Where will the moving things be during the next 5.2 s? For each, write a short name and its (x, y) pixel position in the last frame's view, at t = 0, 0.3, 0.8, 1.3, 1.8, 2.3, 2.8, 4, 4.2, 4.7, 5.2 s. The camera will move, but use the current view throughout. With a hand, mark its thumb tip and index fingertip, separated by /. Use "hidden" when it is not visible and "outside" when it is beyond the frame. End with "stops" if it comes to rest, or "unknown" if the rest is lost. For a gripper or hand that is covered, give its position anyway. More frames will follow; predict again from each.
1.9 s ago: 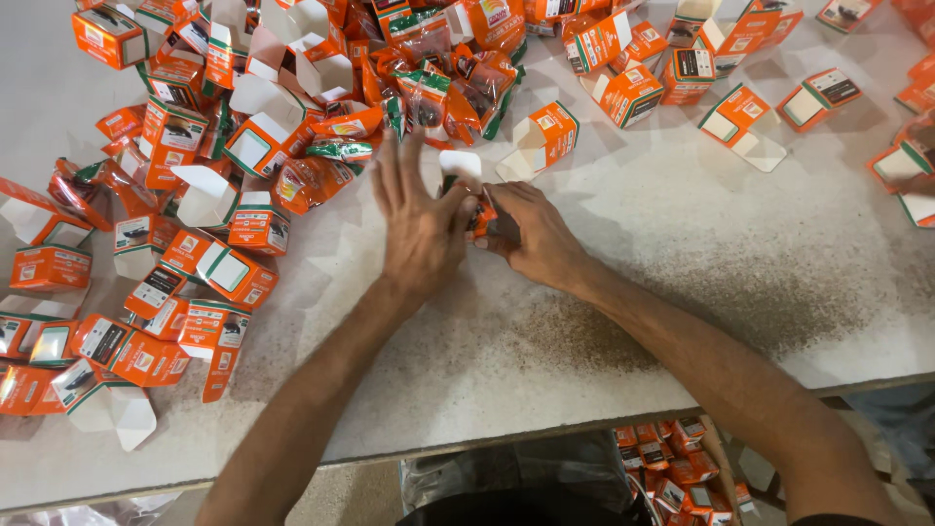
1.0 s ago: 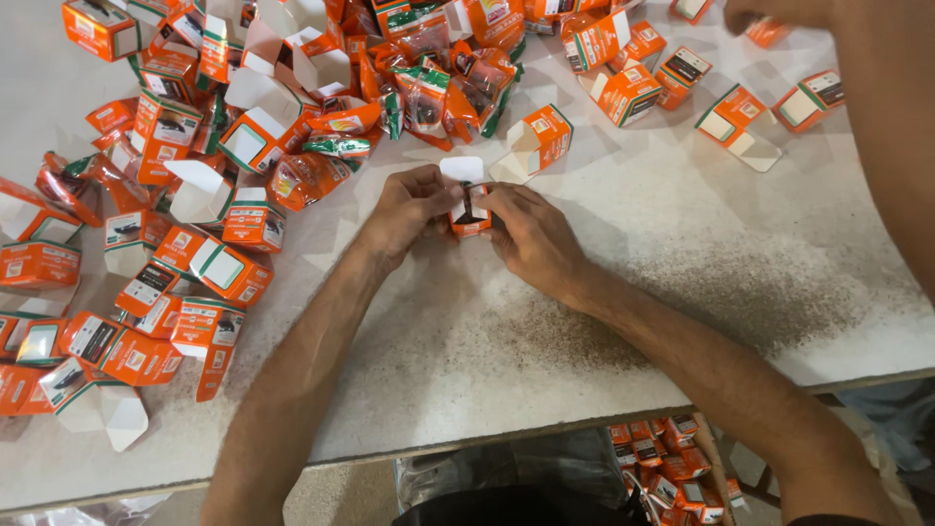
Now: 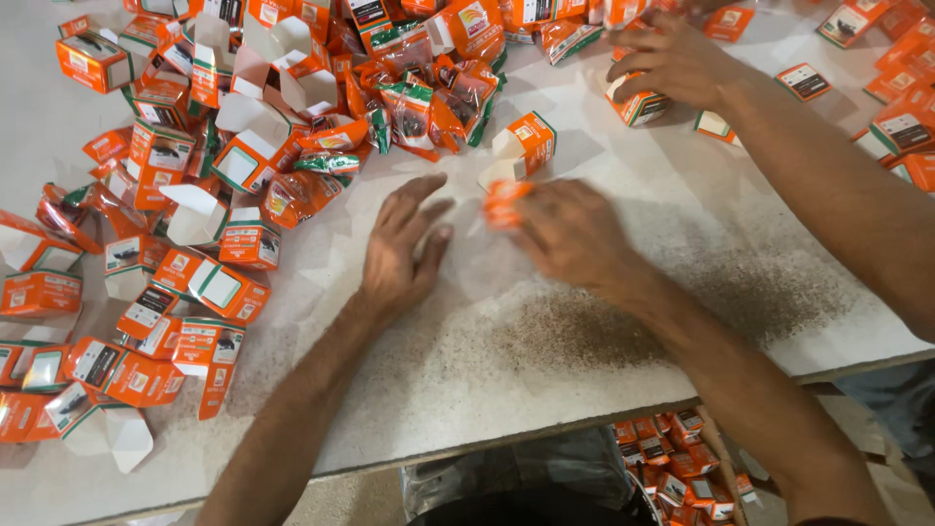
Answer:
small orange carton: (505, 205) (723, 126) (723, 126) hidden hidden hidden hidden hidden hidden hidden hidden
small orange carton: (526, 143) (526, 143) (482, 197) (496, 221) (474, 218) (464, 222) (465, 222) (723, 20) stops
small orange carton: hidden hidden hidden hidden (389, 25) (389, 25) (389, 25) outside (541, 139) (499, 200) (487, 223)
orange and green plastic packet: (411, 115) (411, 115) (411, 137) (445, 209) (477, 222) hidden hidden hidden hidden hidden hidden
orange and green plastic packet: (446, 121) (446, 121) (446, 121) (446, 121) (446, 121) (446, 121) (446, 121) (446, 121) (446, 121) (432, 147) (475, 223)
left hand: (449, 227)/(449, 203) (436, 201)/(438, 171) (415, 152)/(411, 119) (454, 233)/(431, 219) (471, 226)/(472, 205) (461, 210)/(459, 198) (462, 213)/(459, 190) (424, 12)/outside (513, 168)/(523, 114) (440, 180)/(453, 143) (469, 239)/(469, 200)
right hand: (523, 230)/(521, 199) (530, 191)/(511, 123) (478, 233)/(490, 165) (475, 258)/(479, 208) (473, 259)/(477, 212) (470, 254)/(471, 207) (474, 253)/(479, 211) (517, 186)/(539, 135) (540, 164)/(553, 135) (500, 227)/(506, 180) (475, 261)/(476, 207)

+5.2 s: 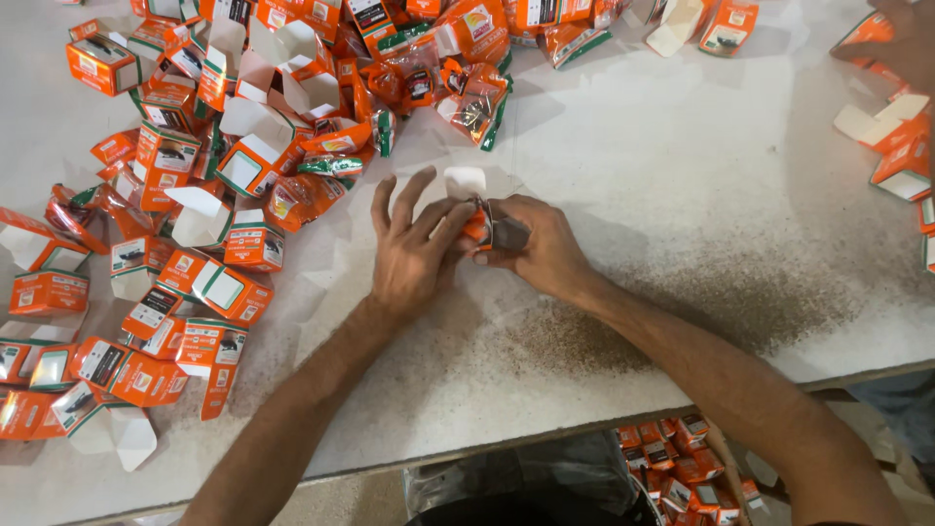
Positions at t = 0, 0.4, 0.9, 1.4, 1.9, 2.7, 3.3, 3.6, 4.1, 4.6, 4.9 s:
small orange carton: (489, 226) (472, 224) (473, 230) (477, 227) (477, 228) (702, 88) stops
small orange carton: hidden hidden hidden hidden (570, 144) (469, 226) (475, 229) (487, 233) (475, 235) (470, 233) (469, 230)
orange and green plastic packet: (305, 200) (305, 200) (305, 200) (305, 200) (305, 200) (300, 185) (379, 205) (468, 218) (447, 215) (468, 233) (467, 227)
left hand: (472, 243)/(471, 204) (465, 217)/(452, 206) (456, 214)/(458, 212) (477, 246)/(475, 218) (450, 257)/(454, 218) (327, 206)/(293, 162) (393, 223)/(375, 187) (462, 250)/(467, 211) (452, 243)/(427, 197) (471, 259)/(462, 220) (466, 227)/(454, 203)
right hand: (477, 264)/(478, 210) (472, 259)/(486, 199) (481, 256)/(481, 219) (482, 249)/(504, 208) (490, 242)/(487, 213) (461, 253)/(470, 200) (475, 264)/(481, 207) stops

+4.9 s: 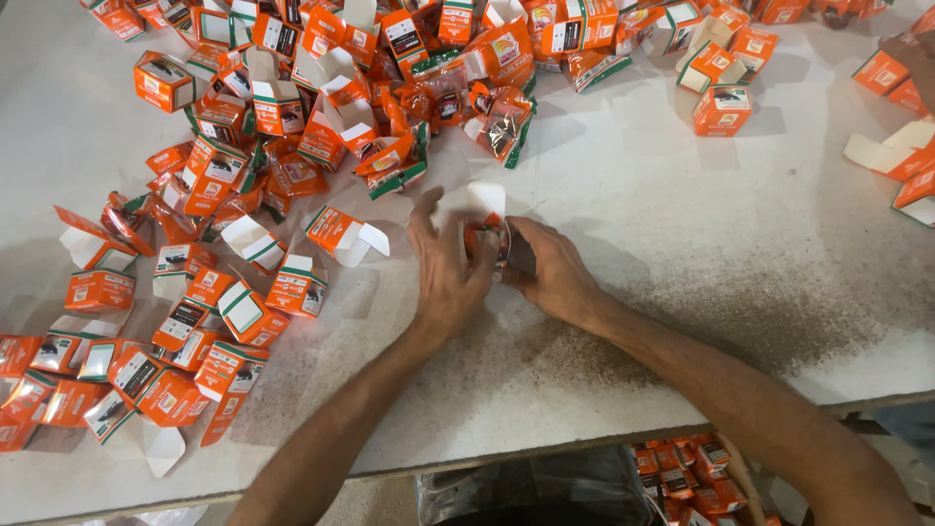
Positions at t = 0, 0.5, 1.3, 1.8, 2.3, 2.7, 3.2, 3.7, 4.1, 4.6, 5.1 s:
small orange carton: (491, 243) (484, 244) (491, 253) (487, 259) (671, 99) stops
small orange carton: (335, 229) (335, 229) (335, 229) (335, 229) (357, 230) (530, 222) (522, 250) (506, 247) (490, 249) stops
orange and green plastic packet: (503, 126) (503, 126) (503, 126) (503, 126) (503, 126) (506, 120) (471, 242) (505, 244) (492, 242) (487, 245) hidden
left hand: (488, 240)/(477, 217) (485, 248)/(483, 233) (488, 265)/(487, 245) (487, 280)/(486, 271) (392, 239)/(399, 220) (488, 147)/(516, 104) (462, 255)/(453, 230) (503, 253)/(490, 231) (487, 242)/(468, 216) (469, 241)/(479, 240) (483, 271)/(489, 234)
right hand: (495, 279)/(499, 223) (498, 274)/(492, 233) (499, 271)/(503, 233) (507, 276)/(504, 262) (481, 277)/(498, 193) (518, 247)/(534, 194) (500, 283)/(500, 231) (495, 282)/(494, 236) (496, 287)/(495, 226) (506, 278)/(494, 235) (501, 277)/(511, 238)

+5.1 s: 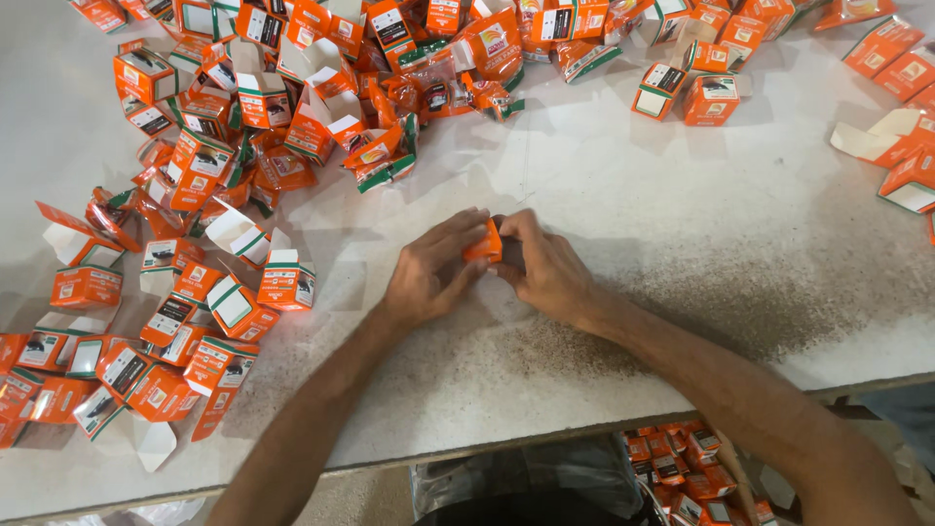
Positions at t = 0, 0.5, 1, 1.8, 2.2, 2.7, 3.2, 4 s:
small orange carton: (484, 243) (488, 243) (629, 101) stops
small orange carton: (310, 133) (310, 133) (307, 118) (490, 225) (488, 232) stops
orange and green plastic packet: (383, 164) (383, 164) (383, 164) (405, 189) (429, 214) (482, 234) stops
left hand: (473, 263)/(479, 226) (477, 267)/(483, 245) (327, 100)/(285, 90) (401, 230)/(401, 202) (438, 240)/(423, 199) (488, 248)/(491, 227) (484, 217)/(480, 206) (483, 213)/(484, 203)
right hand: (492, 269)/(502, 229) (491, 267)/(497, 255) (530, 205)/(568, 137) (488, 251)/(495, 192) (491, 265)/(497, 217) (490, 271)/(495, 223) (483, 270)/(493, 219) (490, 263)/(510, 192)

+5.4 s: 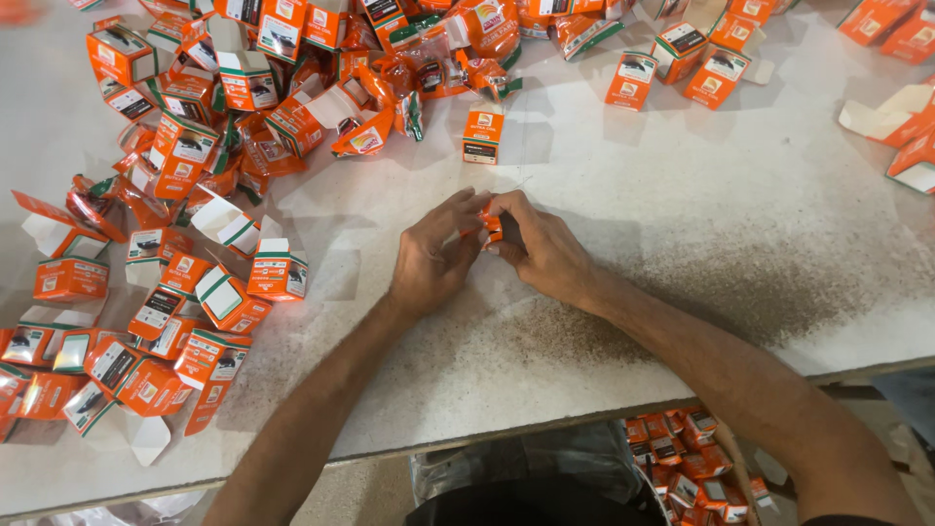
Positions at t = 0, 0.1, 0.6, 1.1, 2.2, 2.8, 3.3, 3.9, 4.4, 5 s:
small orange carton: (488, 226) (486, 230) (710, 101) stops
small orange carton: (482, 136) (482, 136) (491, 137) (538, 168) (496, 212) (483, 216) (488, 217) (493, 219) (549, 146) (619, 88)
small orange carton: (278, 273) (278, 273) (278, 273) (278, 273) (278, 273) (278, 273) (278, 273) (278, 273) (278, 273) (516, 198)
orange and green plastic packet: (491, 76) (491, 76) (491, 76) (495, 74) (482, 206) (486, 205) hidden hidden hidden hidden
orange and green plastic packet: (364, 134) (364, 134) (364, 134) (364, 134) (364, 134) (364, 134) (364, 134) (364, 134) (364, 134) (349, 108)
left hand: (481, 238)/(481, 221) (488, 255)/(486, 232) (497, 170)/(492, 109) (481, 121)/(511, 81) (487, 213)/(481, 196) (460, 207)/(473, 203) (486, 236)/(490, 202) (481, 243)/(489, 230) (377, 257)/(367, 217) (385, 150)/(359, 103)
right hand: (490, 247)/(494, 212) (494, 249)/(493, 218) (555, 172)/(589, 120) (525, 198)/(544, 155) (486, 250)/(488, 196) (498, 243)/(494, 206) (494, 241)/(513, 203) (494, 240)/(515, 198) (530, 191)/(549, 124) (501, 223)/(517, 178)

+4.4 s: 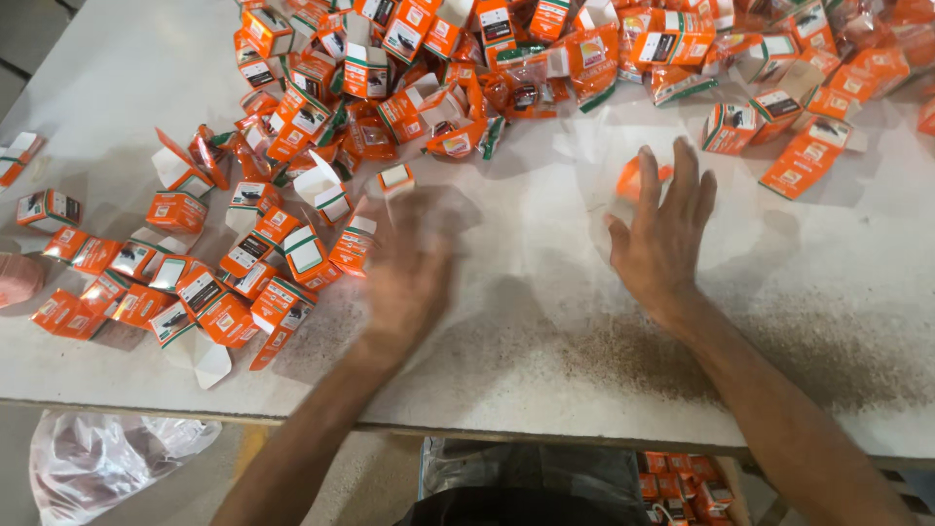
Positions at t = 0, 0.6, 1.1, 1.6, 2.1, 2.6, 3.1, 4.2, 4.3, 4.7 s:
small orange carton: (640, 178) (724, 134) stops
small orange carton: (355, 247) (587, 223) (570, 227) (555, 242) (570, 243) (550, 238) (550, 244) (709, 172) stops
small orange carton: (394, 181) (394, 181) (394, 181) (394, 181) (394, 181) (394, 181) (394, 181) (433, 230) (494, 239) (576, 210)
orange and green plastic packet: (456, 140) (451, 113) (454, 135) (526, 177) (567, 241) (555, 236) hidden hidden hidden hidden
left hand: (447, 250)/(448, 212) (471, 156)/(459, 110) (466, 163)/(470, 127) (523, 202)/(510, 195) (553, 253)/(558, 225) (553, 226)/(546, 220) (540, 230)/(546, 214) (442, 257)/(431, 210) (483, 260)/(482, 220) (518, 165)/(543, 148)
right hand: (601, 220)/(637, 160) (565, 244)/(588, 206) (553, 253)/(573, 207) (552, 275)/(563, 227) (551, 278)/(564, 222) (549, 270)/(571, 218) (550, 272)/(556, 241) (565, 252)/(586, 183) (530, 277)/(535, 210) (576, 241)/(596, 194)

